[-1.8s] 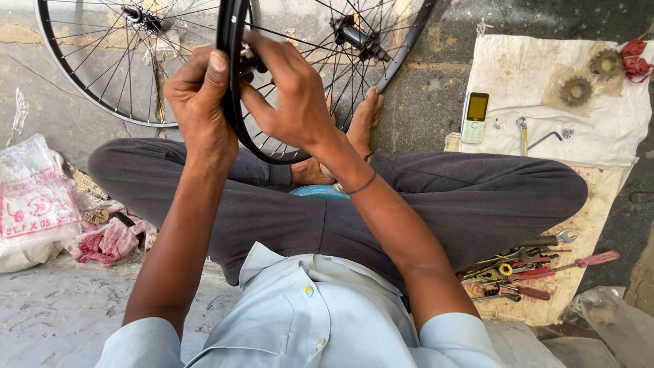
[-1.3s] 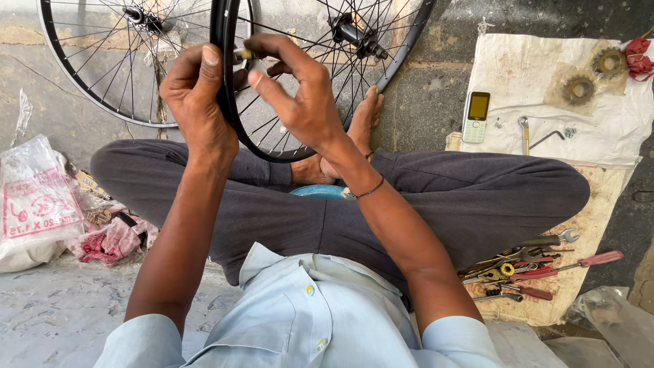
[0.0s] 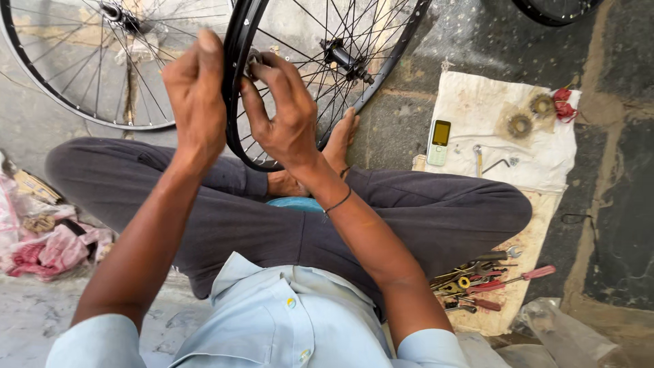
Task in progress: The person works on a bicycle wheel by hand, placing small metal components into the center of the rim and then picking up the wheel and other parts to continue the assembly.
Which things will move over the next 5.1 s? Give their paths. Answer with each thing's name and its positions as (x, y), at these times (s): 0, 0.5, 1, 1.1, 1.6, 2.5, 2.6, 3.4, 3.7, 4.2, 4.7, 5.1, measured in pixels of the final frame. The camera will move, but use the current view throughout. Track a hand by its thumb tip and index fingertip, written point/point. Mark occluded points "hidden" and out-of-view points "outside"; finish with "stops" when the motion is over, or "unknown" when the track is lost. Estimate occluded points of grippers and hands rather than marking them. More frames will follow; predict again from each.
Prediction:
black spoked bicycle wheel: (341, 58) (320, 44) (303, 55) (302, 55) (301, 53) (305, 50) (307, 52) (320, 48) (317, 48) (319, 46) (328, 45) (327, 48)
small round metal spoke wrench: (252, 64) (238, 98) (230, 101) (241, 97) (231, 93) (244, 96) (239, 98) (249, 87) (251, 86) (252, 85) (251, 79) (249, 79)
left hand: (219, 30)/(239, 51) (208, 91)/(224, 111) (200, 84)/(217, 95) (202, 85)/(219, 94) (198, 83)/(216, 90) (209, 85)/(228, 94) (208, 83)/(226, 97) (213, 83)/(233, 86) (216, 76)/(234, 78) (219, 73)/(243, 77) (221, 68)/(245, 75) (223, 67)/(245, 79)
right hand: (249, 79)/(259, 62) (253, 109)/(245, 88) (233, 116)/(236, 88) (231, 111)/(240, 82) (237, 110)/(235, 79) (244, 108)/(242, 75) (243, 110)/(242, 83) (248, 90)/(246, 63) (253, 90)/(254, 80) (248, 91)/(256, 79) (250, 95)/(260, 86) (244, 100)/(253, 82)

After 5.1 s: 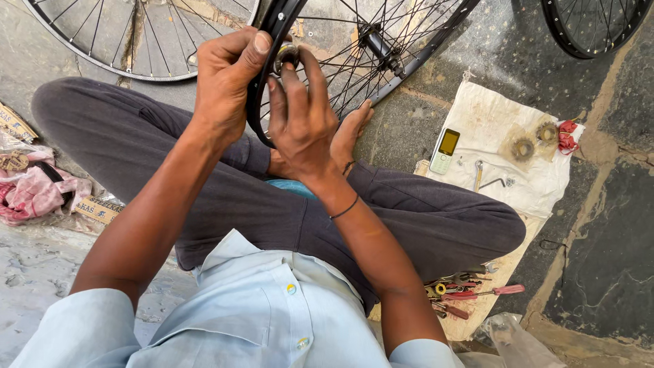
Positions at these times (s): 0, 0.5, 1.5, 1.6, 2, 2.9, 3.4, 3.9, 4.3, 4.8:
black spoked bicycle wheel: (376, 45) (378, 43) (380, 38) (384, 37) (382, 49) (384, 40) (388, 43) (392, 51) stops
small round metal spoke wrench: (286, 55) (292, 54) (271, 22) (277, 16) (271, 31) (278, 25) (281, 26) (289, 32) (295, 31) (297, 21)
left hand: (264, 36)/(279, 53) (271, 39)/(280, 50) outside/(253, 5) outside/(253, 5) outside/(250, 13) outside/(257, 15) (260, 2)/(262, 11) (272, 14)/(283, 16) (278, 16)/(284, 18) (279, 7)/(285, 16)
right hand: (274, 75)/(291, 60) (286, 72)/(292, 40) (285, 34)/outside (287, 35)/(278, 1) (263, 34)/(274, 4) (280, 48)/(287, 13) (271, 33)/outside (279, 40)/(300, 32) (285, 35)/(306, 23) (282, 40)/(306, 23)

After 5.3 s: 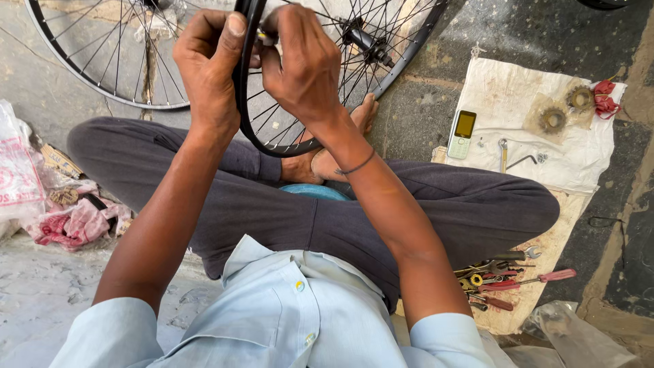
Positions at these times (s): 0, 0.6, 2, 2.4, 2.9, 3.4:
black spoked bicycle wheel: (360, 40) (337, 60) (311, 62) (318, 61) (325, 61) (319, 61)
small round metal spoke wrench: (265, 37) (279, 71) (247, 82) (252, 82) stops
left hand: (237, 27)/(243, 34) (238, 56)/(239, 91) (216, 69)/(232, 70) (217, 69)/(234, 79) (226, 74)/(240, 87) (221, 68)/(242, 74)
right hand: (257, 47)/(265, 23) (282, 78)/(286, 51) (255, 93)/(256, 71) (244, 90)/(253, 72) (252, 88)/(252, 62) (255, 90)/(260, 80)

